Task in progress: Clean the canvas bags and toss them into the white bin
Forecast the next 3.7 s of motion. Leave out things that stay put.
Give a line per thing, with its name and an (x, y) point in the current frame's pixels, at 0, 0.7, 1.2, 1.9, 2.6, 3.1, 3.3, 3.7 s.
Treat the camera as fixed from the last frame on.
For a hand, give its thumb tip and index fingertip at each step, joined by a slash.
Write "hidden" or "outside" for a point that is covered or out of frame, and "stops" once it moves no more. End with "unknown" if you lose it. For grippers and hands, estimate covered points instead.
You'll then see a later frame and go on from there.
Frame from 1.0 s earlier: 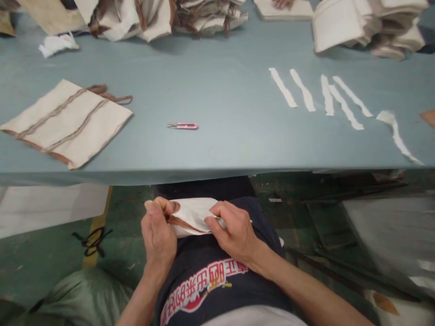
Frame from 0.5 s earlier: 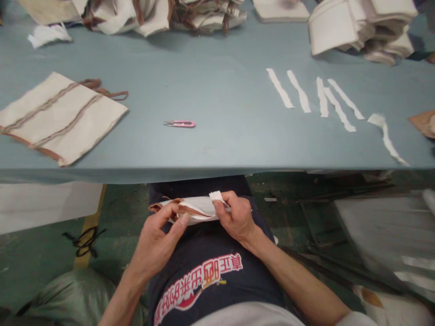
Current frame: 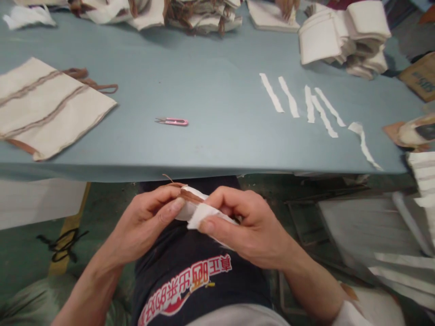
cream canvas bag with brown lining: (189, 202) (179, 214) (175, 213) (175, 212) (176, 200) (177, 199) (177, 201) (176, 204)
white fabric strip: (203, 216) (193, 200) (192, 205) (190, 205) (195, 208) (195, 209) (199, 213) (203, 224)
left hand: (188, 202)/(196, 209) (183, 199)/(186, 211) (184, 202)/(182, 216) (179, 200)/(177, 216) (185, 204)/(190, 206) (184, 205)/(189, 207) (183, 207)/(191, 209) (183, 210)/(193, 214)
right hand: (194, 215)/(204, 218) (182, 205)/(200, 204) (173, 214)/(198, 208) (171, 212)/(197, 206) (180, 205)/(195, 206) (179, 199)/(198, 201) (178, 203)/(198, 200) (186, 202)/(194, 204)

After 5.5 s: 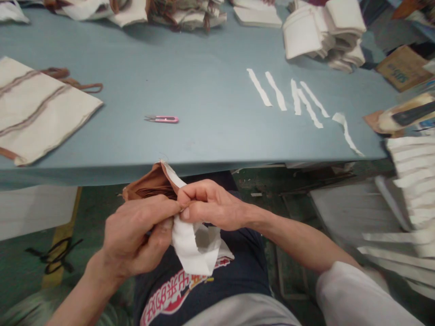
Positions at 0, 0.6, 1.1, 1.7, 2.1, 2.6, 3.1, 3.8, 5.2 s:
cream canvas bag with brown lining: (173, 208) (169, 216) (172, 213) (181, 206) (174, 214) (180, 215) (174, 213) (187, 220) (186, 203)
white fabric strip: (192, 251) (184, 256) (196, 253) (201, 254) (196, 257) (206, 260) (209, 243) (217, 261) (203, 249)
left hand: (166, 212)/(182, 212) (163, 220)/(179, 221) (171, 212)/(165, 240) (187, 229)/(176, 239) (189, 213)/(164, 245) (182, 229)/(179, 247) (190, 205)/(170, 231) (186, 217)/(176, 240) unknown
right hand: (173, 223)/(188, 218) (173, 217)/(184, 221) (188, 213)/(190, 216) (197, 210)/(200, 221) (184, 221)/(192, 231) (185, 230)/(204, 229) (189, 205)/(204, 213) (196, 237)/(223, 228) (185, 217)/(211, 224)

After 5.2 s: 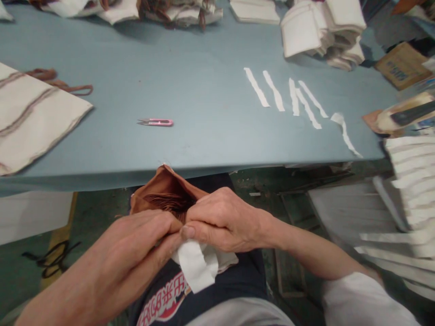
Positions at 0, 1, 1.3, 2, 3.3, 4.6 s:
cream canvas bag with brown lining: (178, 216) (179, 211) (168, 216) (170, 240) (178, 218) (173, 264)
white fabric strip: (196, 266) (196, 246) (192, 263) (218, 295) hidden hidden
right hand: (177, 232)/(205, 236) (186, 225)/(195, 229) (182, 248)/(201, 242) (204, 286)/(250, 243) (150, 214)/(180, 185) (141, 223)/(153, 213)

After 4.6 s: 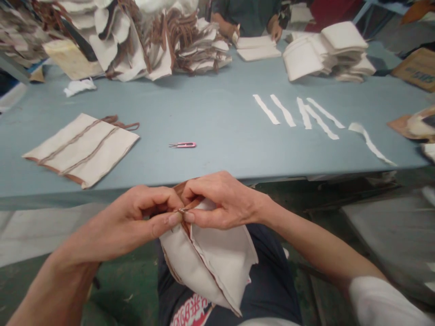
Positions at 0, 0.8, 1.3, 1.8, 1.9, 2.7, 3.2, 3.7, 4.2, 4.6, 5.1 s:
cream canvas bag with brown lining: (207, 252) (218, 243) (216, 244) (215, 240) (214, 241) (209, 241) (212, 240) (221, 245) (216, 240) (215, 231) (216, 230)
left hand: (185, 215)/(175, 230) (175, 204)/(176, 212) (178, 210)/(189, 212) (173, 214)/(192, 221) (174, 216)/(196, 219) unknown
right hand: (184, 217)/(190, 212) (193, 208)/(203, 204) (193, 217)/(201, 218) (195, 211)/(204, 213) (196, 210)/(204, 210) (201, 212)/(214, 224) (193, 230)/(215, 221) (195, 196)/(216, 210) (187, 207)/(216, 215) (209, 177)/(218, 201) (196, 191)/(213, 202)

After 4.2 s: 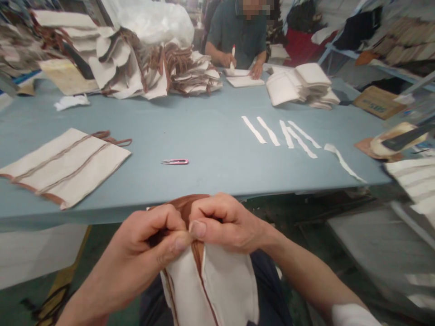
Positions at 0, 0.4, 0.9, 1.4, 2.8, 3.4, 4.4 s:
cream canvas bag with brown lining: (207, 270) (207, 260) (208, 257) (200, 268) (195, 262) (197, 269) (189, 276)
left hand: (198, 227)/(172, 255) (206, 212)/(174, 229) (202, 223)/(189, 238) (206, 226)/(198, 237) (201, 228)/(199, 240) (189, 219)/(185, 235) (180, 234)/(176, 251)
right hand: (179, 237)/(208, 241) (202, 206)/(210, 225) (189, 217)/(205, 226) (194, 200)/(203, 223) (199, 233)/(209, 224) (196, 223)/(203, 222) (188, 228)/(188, 233)

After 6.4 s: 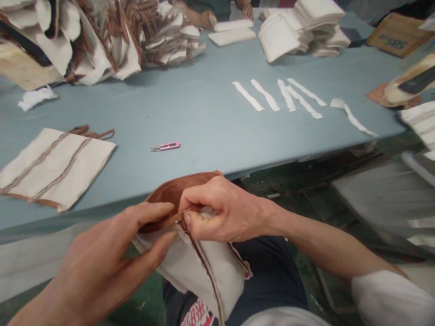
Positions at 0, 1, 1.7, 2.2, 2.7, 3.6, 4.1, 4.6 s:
cream canvas bag with brown lining: (197, 249) (188, 255) (195, 267) (206, 249) (204, 248) (203, 251) (206, 258) (210, 260)
left hand: (165, 230)/(169, 209) (184, 213)/(165, 234) (99, 214)/(145, 250) (182, 221)/(175, 228) (192, 208)/(171, 225) (189, 210)/(171, 233) (187, 207)/(171, 232) (180, 210)/(185, 232)
right hand: (192, 221)/(194, 227) (166, 221)/(207, 222) (209, 207)/(227, 213) (197, 189)/(211, 195) (198, 187)/(206, 195) (188, 211)/(198, 210) (186, 213)/(198, 213) (186, 217)/(200, 215)

